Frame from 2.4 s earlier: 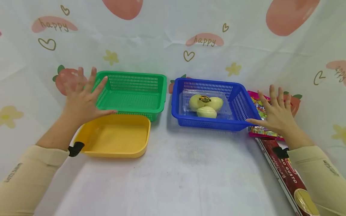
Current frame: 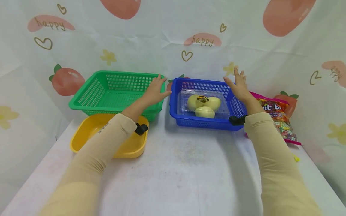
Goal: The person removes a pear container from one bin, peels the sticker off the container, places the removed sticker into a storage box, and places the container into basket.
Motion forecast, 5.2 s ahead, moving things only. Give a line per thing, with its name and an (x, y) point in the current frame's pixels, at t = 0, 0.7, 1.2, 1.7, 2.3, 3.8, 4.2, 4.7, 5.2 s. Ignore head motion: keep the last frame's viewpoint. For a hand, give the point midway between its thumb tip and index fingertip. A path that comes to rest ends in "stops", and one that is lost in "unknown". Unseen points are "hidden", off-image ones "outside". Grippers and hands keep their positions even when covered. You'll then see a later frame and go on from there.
clear plastic container of pears: (204, 104) (204, 104) (204, 104) (204, 104) (203, 105) (209, 99) (212, 97) (214, 98) (215, 98)
black and yellow sticker: (203, 99) (203, 99) (203, 99) (203, 99) (203, 99) (209, 91) (213, 89) stops
left hand: (167, 84) (176, 95) (173, 97) unknown

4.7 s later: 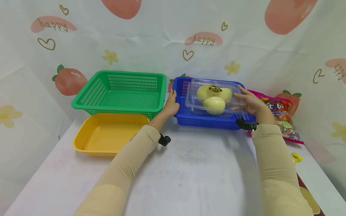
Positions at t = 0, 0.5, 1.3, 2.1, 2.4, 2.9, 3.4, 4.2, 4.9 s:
clear plastic container of pears: (215, 97) (216, 98) (215, 93) (211, 102) (205, 110) (200, 122) (194, 140) (191, 153) (190, 154)
black and yellow sticker: (215, 89) (216, 89) (217, 83) (212, 91) (206, 100) (200, 113) (193, 129) (190, 143) (189, 144)
left hand: (174, 96) (174, 96) (179, 78) (180, 87) (172, 97) (165, 112) (159, 130) unknown
right hand: (236, 88) (238, 88) (240, 83) (240, 93) (237, 103) (232, 117) (225, 131) (218, 145) (216, 147)

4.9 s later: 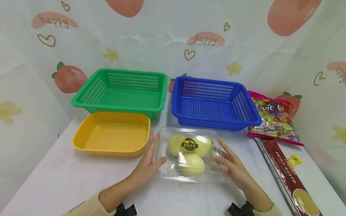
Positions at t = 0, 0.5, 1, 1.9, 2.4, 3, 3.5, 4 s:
left hand: (162, 145) (177, 140) (179, 136) (162, 136) (161, 138) unknown
right hand: (216, 147) (216, 148) (216, 147) (208, 130) (186, 130) (181, 140) (181, 141) (184, 143)

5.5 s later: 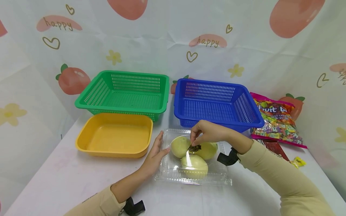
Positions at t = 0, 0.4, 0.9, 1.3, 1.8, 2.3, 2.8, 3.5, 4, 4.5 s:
right hand: (190, 146) (192, 146) (193, 146) (194, 145) (195, 145) (196, 144) (196, 143) (199, 144) (201, 144) (203, 144)

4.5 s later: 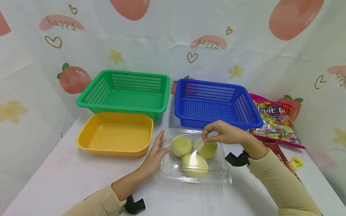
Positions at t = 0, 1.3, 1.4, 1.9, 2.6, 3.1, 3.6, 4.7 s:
black and yellow sticker: (200, 146) (204, 120) (204, 120) (199, 117) (172, 109) (151, 109) (136, 113) (117, 125)
right hand: (203, 143) (206, 117) (206, 117) (201, 114) (173, 105) (150, 106) (136, 110) (118, 122)

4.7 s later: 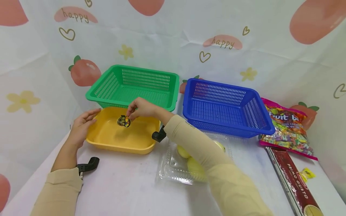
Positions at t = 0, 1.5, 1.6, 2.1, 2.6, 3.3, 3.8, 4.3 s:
black and yellow sticker: (124, 121) (121, 127) (121, 127) (121, 127) (127, 130) (130, 133) stops
left hand: (94, 113) (92, 113) (92, 113) (92, 113) (92, 113) (92, 111) (106, 107) (127, 110)
right hand: (126, 118) (122, 125) (122, 125) (122, 125) (121, 126) (125, 124) (142, 121) (174, 115)

